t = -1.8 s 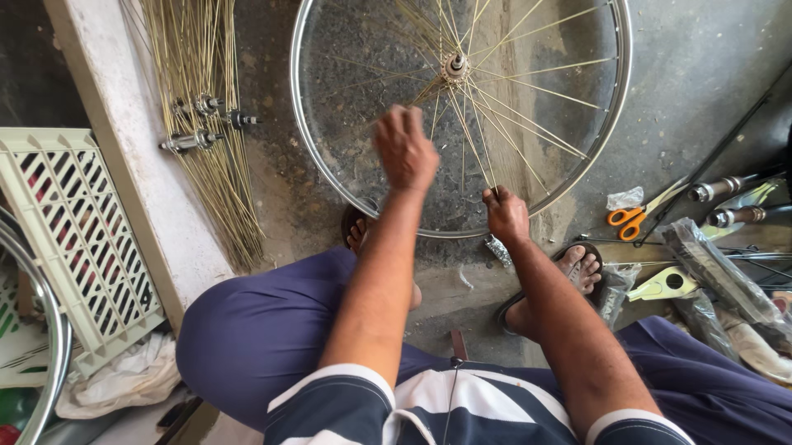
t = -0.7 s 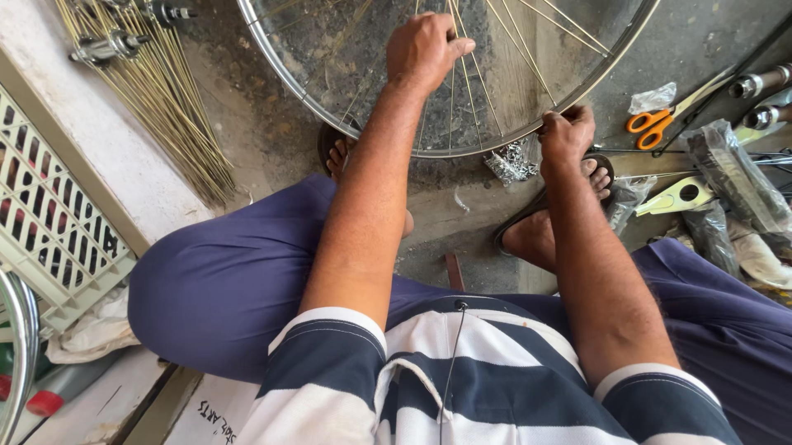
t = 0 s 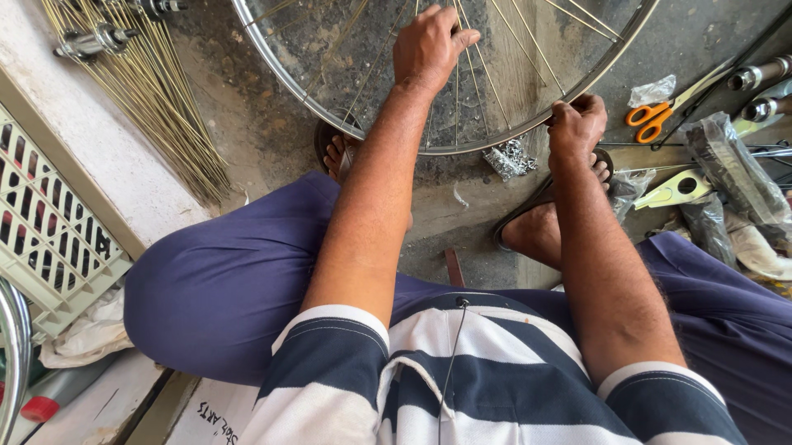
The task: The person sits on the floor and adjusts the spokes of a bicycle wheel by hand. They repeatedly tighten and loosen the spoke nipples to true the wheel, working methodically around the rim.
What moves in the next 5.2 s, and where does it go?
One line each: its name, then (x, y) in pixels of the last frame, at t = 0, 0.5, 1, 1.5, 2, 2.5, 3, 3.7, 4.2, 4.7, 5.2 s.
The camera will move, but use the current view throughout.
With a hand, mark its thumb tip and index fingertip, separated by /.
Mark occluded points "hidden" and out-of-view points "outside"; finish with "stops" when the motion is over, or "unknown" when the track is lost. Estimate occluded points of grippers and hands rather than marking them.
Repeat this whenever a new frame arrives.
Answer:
spoked bicycle wheel with silver rim: (443, 43) (440, 45) (439, 44) (430, 41) (433, 31) (434, 32) outside outside outside outside outside
left hand: (478, 35)/(452, 35) (475, 61)/(449, 26) (479, 78)/(455, 31) (482, 118)/(466, 95) (481, 127)/(471, 117) (480, 117)/(469, 104) (496, 99)/(482, 90) (491, 76)/(476, 67) (490, 77)/(475, 74) (489, 82)/(476, 76) (484, 93)/(473, 65)
right hand: (559, 104)/(568, 101) (556, 103)/(565, 100) (555, 105)/(562, 101) (530, 147)/(525, 133) (518, 171)/(496, 155) (517, 136)/(515, 130) (508, 132)/(509, 127) (502, 115)/(502, 110) (488, 111)/(492, 104) (488, 109)/(490, 107) (482, 116)/(484, 114)

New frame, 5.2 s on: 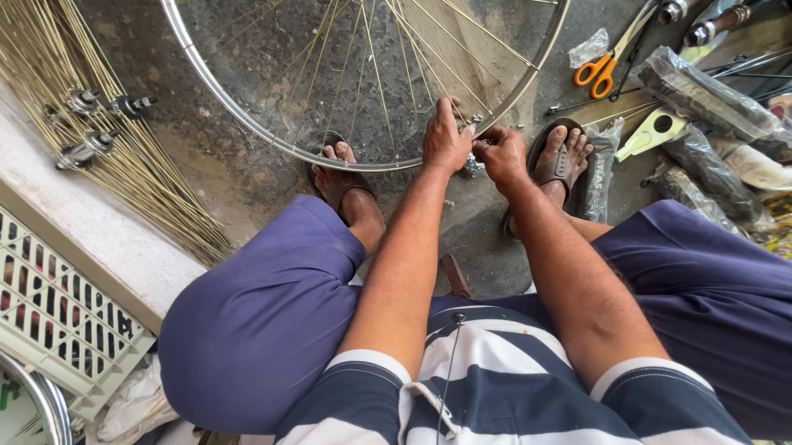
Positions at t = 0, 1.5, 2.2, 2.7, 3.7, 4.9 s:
spoked bicycle wheel with silver rim: (366, 52) (372, 40) (375, 44) (374, 45) (384, 60) (387, 69)
left hand: (472, 124)/(455, 101) (470, 138)/(469, 129) (469, 134)/(466, 131) (471, 135)/(465, 130) (432, 139)/(421, 139) (490, 126)/(480, 118)
right hand: (474, 144)/(476, 141) (481, 156)/(480, 151) (485, 153)/(483, 149) (489, 146)/(483, 150) (481, 145)/(479, 142) (496, 146)/(511, 140)

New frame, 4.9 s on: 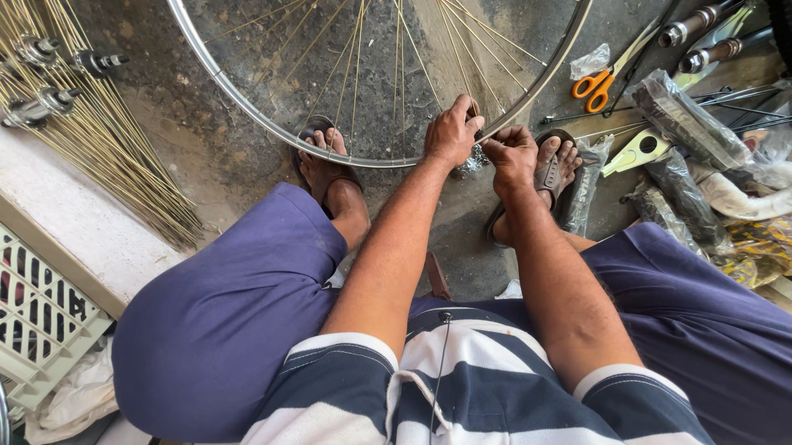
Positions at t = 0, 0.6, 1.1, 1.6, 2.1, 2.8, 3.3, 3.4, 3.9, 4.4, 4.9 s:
spoked bicycle wheel with silver rim: (381, 49) (379, 46) (370, 18) (371, 7) (372, 9) (379, 21) (380, 23) (385, 24) (379, 29) stops
left hand: (482, 119)/(472, 110) (476, 112)/(466, 108) (473, 135)/(483, 116) (468, 130)/(485, 113) (474, 136)/(482, 117) (465, 116)/(467, 120) (465, 123)/(466, 126) (467, 123)/(467, 127) (466, 118)/(465, 123) stops
right hand: (485, 140)/(500, 135) (481, 141)/(482, 136) (481, 144)/(480, 141) stops

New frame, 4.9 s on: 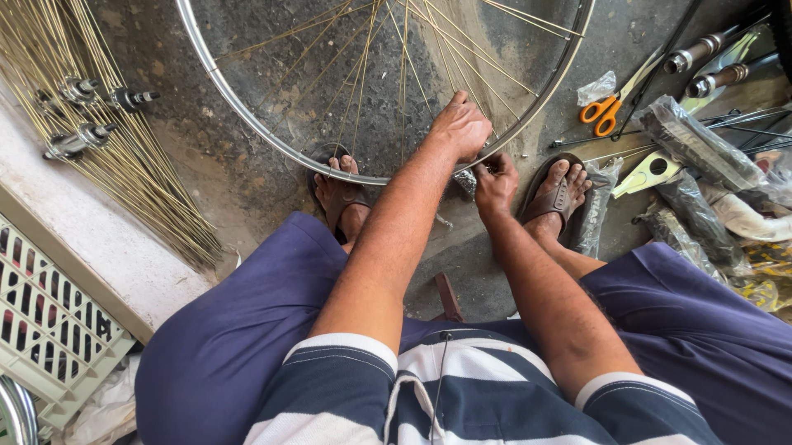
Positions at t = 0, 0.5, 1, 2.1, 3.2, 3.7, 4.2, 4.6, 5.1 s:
spoked bicycle wheel with silver rim: (384, 57) (395, 39) outside (396, 59) (376, 67) (369, 72) (367, 70) stops
left hand: (469, 141)/(468, 143) (487, 110)/(491, 109) (390, 64)/(374, 58) (435, 155)/(423, 150) (486, 145)/(475, 138) stops
right hand: (477, 166)/(481, 162) (480, 166)/(487, 162) (476, 167)/(481, 163) (479, 161)/(481, 158) (537, 125)/(537, 117) (509, 157)/(508, 151) (500, 163)/(499, 155) (492, 163)/(493, 156) (492, 160)/(491, 157)

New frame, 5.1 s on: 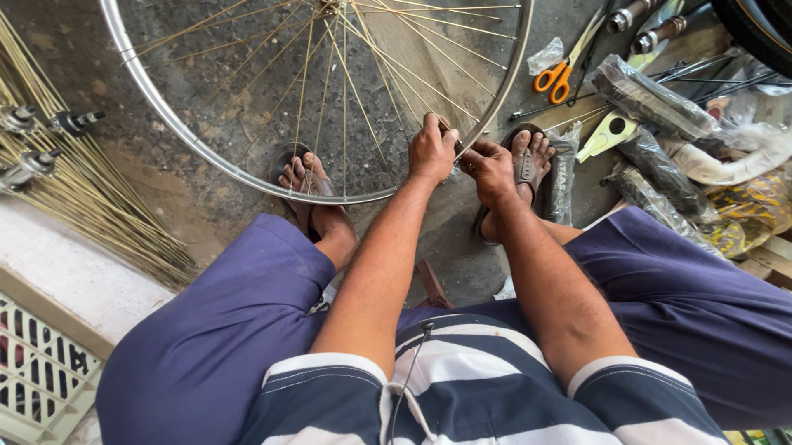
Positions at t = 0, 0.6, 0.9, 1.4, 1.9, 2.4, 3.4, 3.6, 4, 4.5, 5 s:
left hand: (457, 129)/(442, 122) (464, 150)/(468, 127) (461, 140)/(467, 123) (461, 133)/(465, 130) (463, 146)/(468, 130) (456, 143)/(449, 144) (462, 152)/(454, 141) stops

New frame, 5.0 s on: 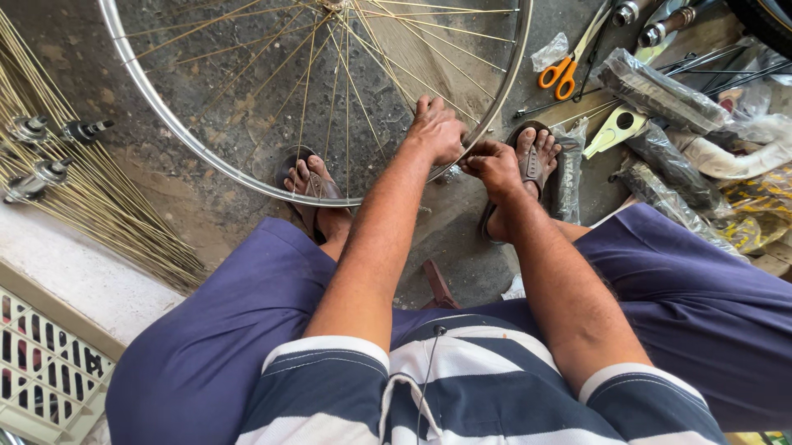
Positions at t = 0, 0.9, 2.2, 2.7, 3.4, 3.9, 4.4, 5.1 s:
spoked bicycle wheel with silver rim: (319, 66) (347, 81) (317, 93) (320, 92) (306, 70) (306, 79) (305, 107) (312, 92)
left hand: (461, 152)/(454, 142) (409, 150)/(401, 144) (455, 129)/(445, 123) (456, 129)/(445, 124) (471, 135)/(470, 120) (473, 143)/(471, 116) (478, 150)/(473, 121) (468, 147)/(470, 118)
right hand: (469, 158)/(466, 150) (463, 161)/(468, 157) (466, 146)/(476, 140) (465, 144)/(473, 139) (467, 148)/(468, 141) (471, 145)/(472, 136) (470, 150)/(472, 139) (465, 152)/(469, 142)

